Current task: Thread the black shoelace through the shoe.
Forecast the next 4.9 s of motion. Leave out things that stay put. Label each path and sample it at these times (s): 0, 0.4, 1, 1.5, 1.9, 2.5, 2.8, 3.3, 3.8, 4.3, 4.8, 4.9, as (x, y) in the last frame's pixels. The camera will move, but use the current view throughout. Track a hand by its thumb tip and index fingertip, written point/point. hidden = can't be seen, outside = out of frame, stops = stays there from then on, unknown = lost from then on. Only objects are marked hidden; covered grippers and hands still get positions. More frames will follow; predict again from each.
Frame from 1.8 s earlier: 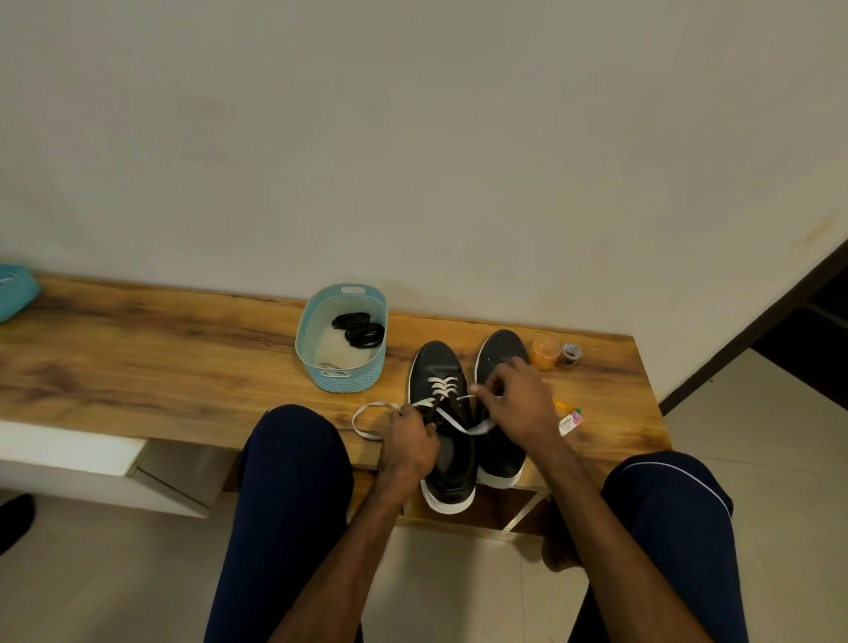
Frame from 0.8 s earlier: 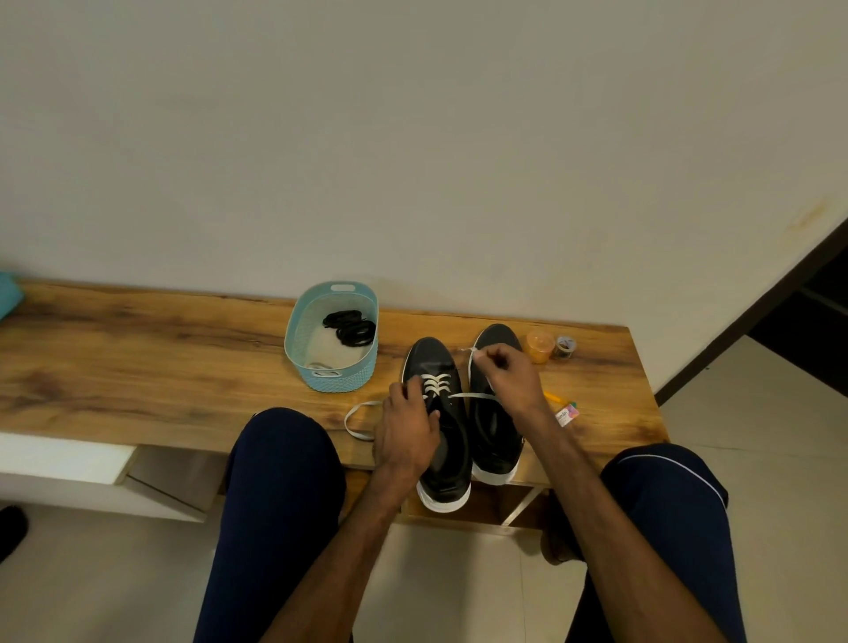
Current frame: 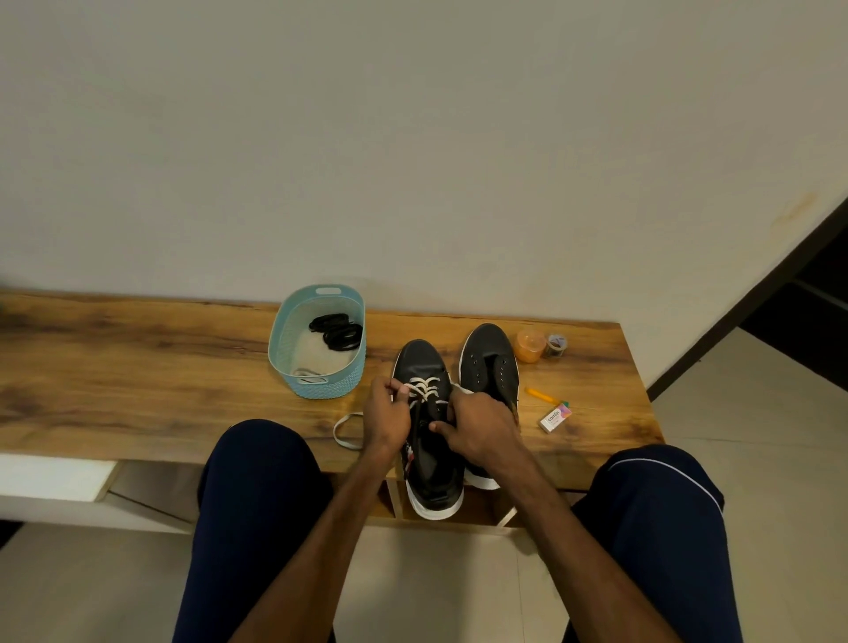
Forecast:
white shoelace: (421, 391) (427, 388) (426, 390) (407, 391) (431, 392) (412, 394) (411, 388) (419, 390) (417, 389) (417, 390) (442, 388) (440, 378)
left hand: (402, 388)/(401, 386) (426, 388)/(419, 385) (415, 375)/(405, 370) (345, 359)/(338, 357) (430, 396)/(423, 384) (419, 413)/(390, 388) (410, 415)/(402, 400) (406, 417)/(391, 399) (409, 418)/(401, 414) (411, 417)/(403, 413) (410, 417)/(399, 407) (412, 419)/(403, 405)
right hand: (430, 421)/(448, 405) (439, 415)/(452, 405) (446, 410)/(457, 416) (451, 408)/(463, 413) (451, 408)/(461, 411) (430, 403)/(429, 383) (432, 407)/(422, 381) (430, 373)/(440, 401) (430, 383)/(428, 401) (424, 402)/(430, 398) (503, 335)/(491, 343) (480, 349)/(470, 361)

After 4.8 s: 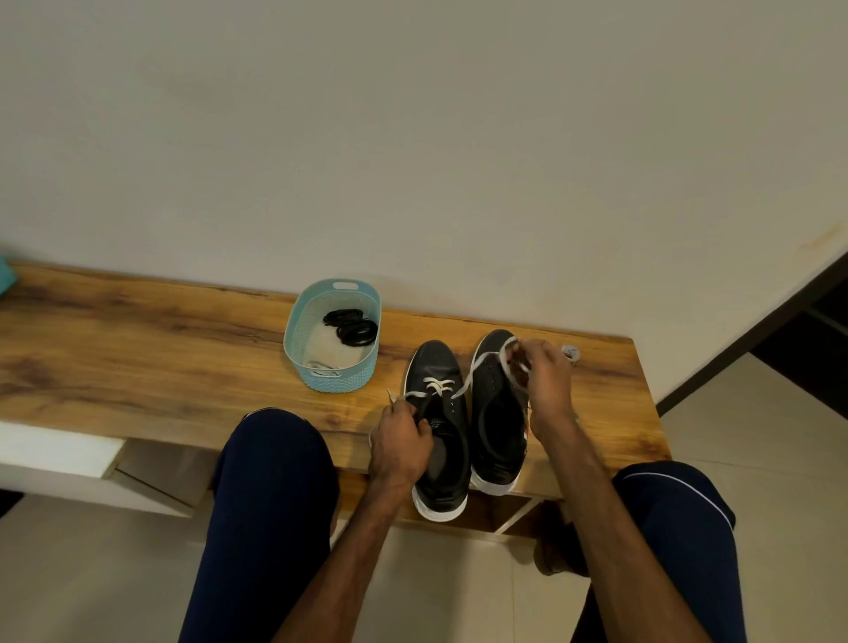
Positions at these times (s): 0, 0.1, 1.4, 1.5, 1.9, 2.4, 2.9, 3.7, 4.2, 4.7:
white shoelace: (457, 390) (456, 380) (443, 387) (446, 388) (445, 388) (446, 389) (418, 390) (407, 401) (417, 392) (419, 394)
left hand: (422, 416)/(412, 406) (424, 419)/(415, 405) (427, 386)/(428, 367) (443, 390)/(439, 360) (418, 371)/(418, 376) (446, 392)/(439, 383) (380, 346)/(370, 341) (375, 362)/(371, 364) (437, 416)/(419, 403) (427, 416)/(426, 412)
right hand: (522, 342)/(509, 349) (497, 354)/(487, 365) (445, 429)/(462, 412) (447, 428)/(464, 413) (451, 426)/(463, 418) (453, 423)/(466, 419) (456, 420)/(469, 418) (453, 421)/(466, 410) (443, 402)/(442, 389) (452, 371)/(454, 395)

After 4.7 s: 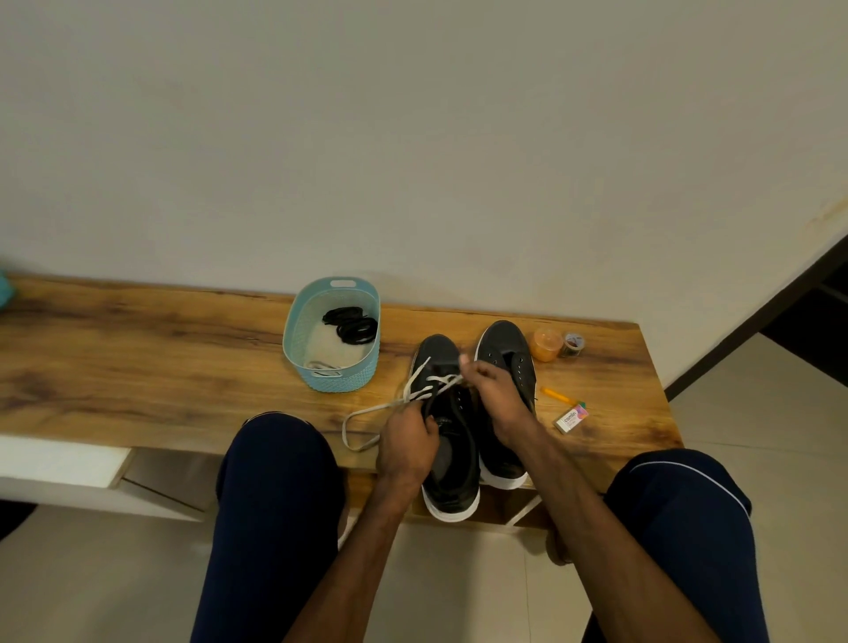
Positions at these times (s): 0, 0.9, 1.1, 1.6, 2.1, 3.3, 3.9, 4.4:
black sneaker with white sole: (445, 427) (451, 430) (451, 432) (452, 432) (450, 433) (437, 442) stops
white shoelace: (421, 391) (428, 390) (430, 393) (433, 389) (428, 391) (443, 391) (428, 391) (441, 393)
left hand: (430, 413)/(429, 409) (430, 421)/(427, 407) (432, 421)/(427, 409) (431, 422)/(428, 414) (432, 422)/(429, 407) (431, 411)/(435, 384) (416, 390)/(416, 386) (421, 385)/(419, 388)
right hand: (453, 366)/(456, 391) (476, 354)/(470, 360) (475, 375)/(491, 387) (481, 347)/(475, 353) (445, 396)/(450, 391) (455, 390)/(460, 372) (435, 432)/(450, 395) (439, 430)/(455, 413)

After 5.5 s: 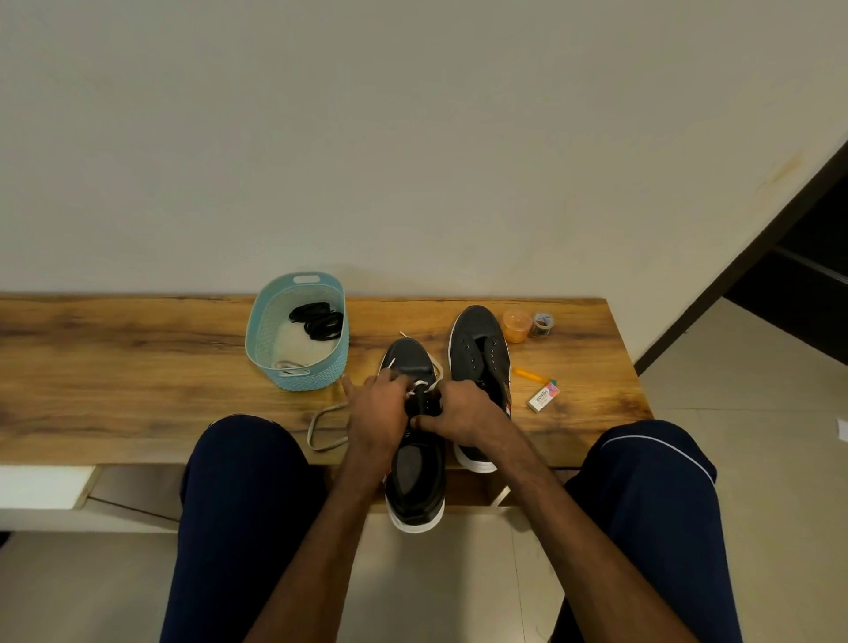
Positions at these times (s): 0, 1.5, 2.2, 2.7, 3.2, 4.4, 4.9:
white shoelace: (415, 384) (380, 394) (382, 386) (376, 385) (375, 386) (383, 384) (431, 379)
left hand: (409, 402)/(411, 380) (357, 410)/(339, 401) (383, 405)/(373, 404) (381, 407)/(377, 404) (384, 407)/(385, 407) (380, 407)/(383, 400) (392, 403)/(376, 382)
right hand: (414, 421)/(429, 404) (406, 402)/(421, 385) (418, 357)/(426, 377) (413, 358)/(408, 369) (396, 390)/(397, 383) (394, 389)/(400, 385) (441, 339)/(435, 354)

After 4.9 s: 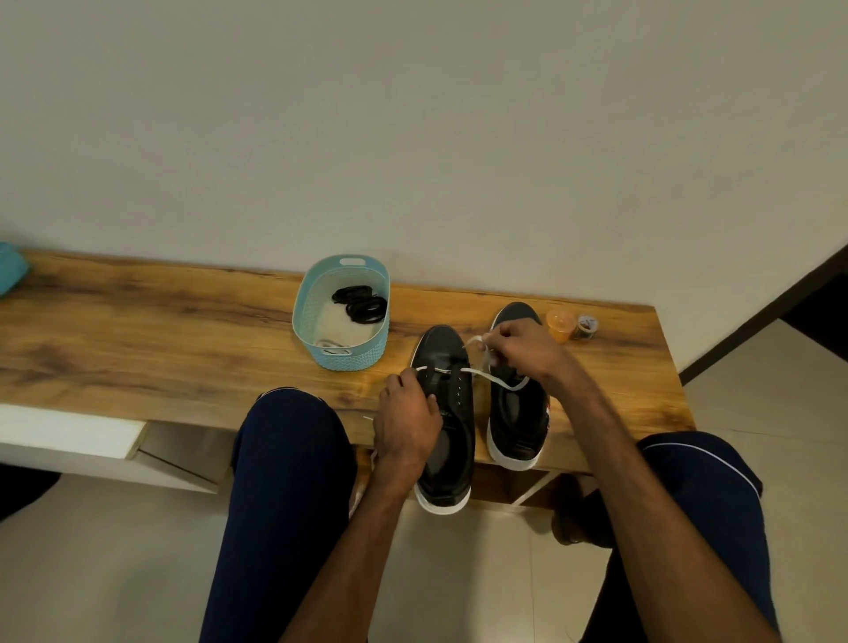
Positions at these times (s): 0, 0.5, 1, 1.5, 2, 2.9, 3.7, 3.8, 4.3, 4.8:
white shoelace: (473, 371) (466, 366) (438, 359) (472, 362) (429, 360) (432, 364) (409, 379) (414, 372) (398, 380) (412, 366)
left hand: (431, 391)/(416, 369) (450, 388)/(452, 362) (421, 340)/(425, 357) (449, 372)/(448, 361) (430, 310)/(420, 317) (445, 310)/(436, 307) (396, 337)/(375, 319) (408, 353)/(374, 319) (440, 395)/(422, 372) (441, 396)/(415, 369)
right hand: (486, 332)/(479, 346) (471, 377)/(472, 378) (441, 403)/(454, 384) (451, 401)/(460, 398) (451, 401)/(457, 392) (452, 401)/(460, 393) (450, 382)/(466, 372) (455, 369)/(466, 352) (446, 367)/(441, 361) (490, 329)/(486, 341)

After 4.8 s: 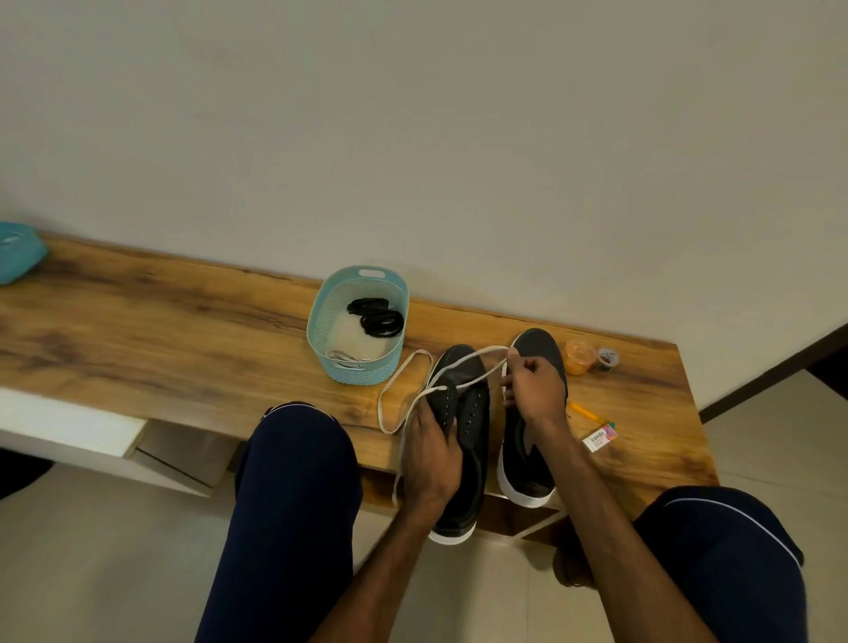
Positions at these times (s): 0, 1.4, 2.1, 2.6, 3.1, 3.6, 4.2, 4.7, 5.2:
black sneaker with white sole: (457, 444) (458, 444) (459, 443) (458, 444) (458, 443) (465, 445) (468, 460) stops
white shoelace: (427, 387) (421, 386) (422, 384) (426, 379) (428, 375) (436, 374) (473, 400) (480, 414) (488, 423)
left hand: (454, 421)/(428, 390) (452, 425)/(425, 390) (453, 424)/(424, 393) (467, 411)/(426, 394) (466, 410)/(427, 396) (465, 396)/(447, 378) (467, 381)/(475, 378) (488, 437)/(486, 428) (493, 428)/(499, 428)
right hand: (510, 356)/(505, 368) (477, 361)/(473, 367) (459, 389)/(460, 392) (486, 355)/(484, 353) (476, 372)/(468, 379) (499, 359)/(488, 361) (501, 388)/(491, 377) (492, 435)/(491, 456) (499, 424)/(464, 474)

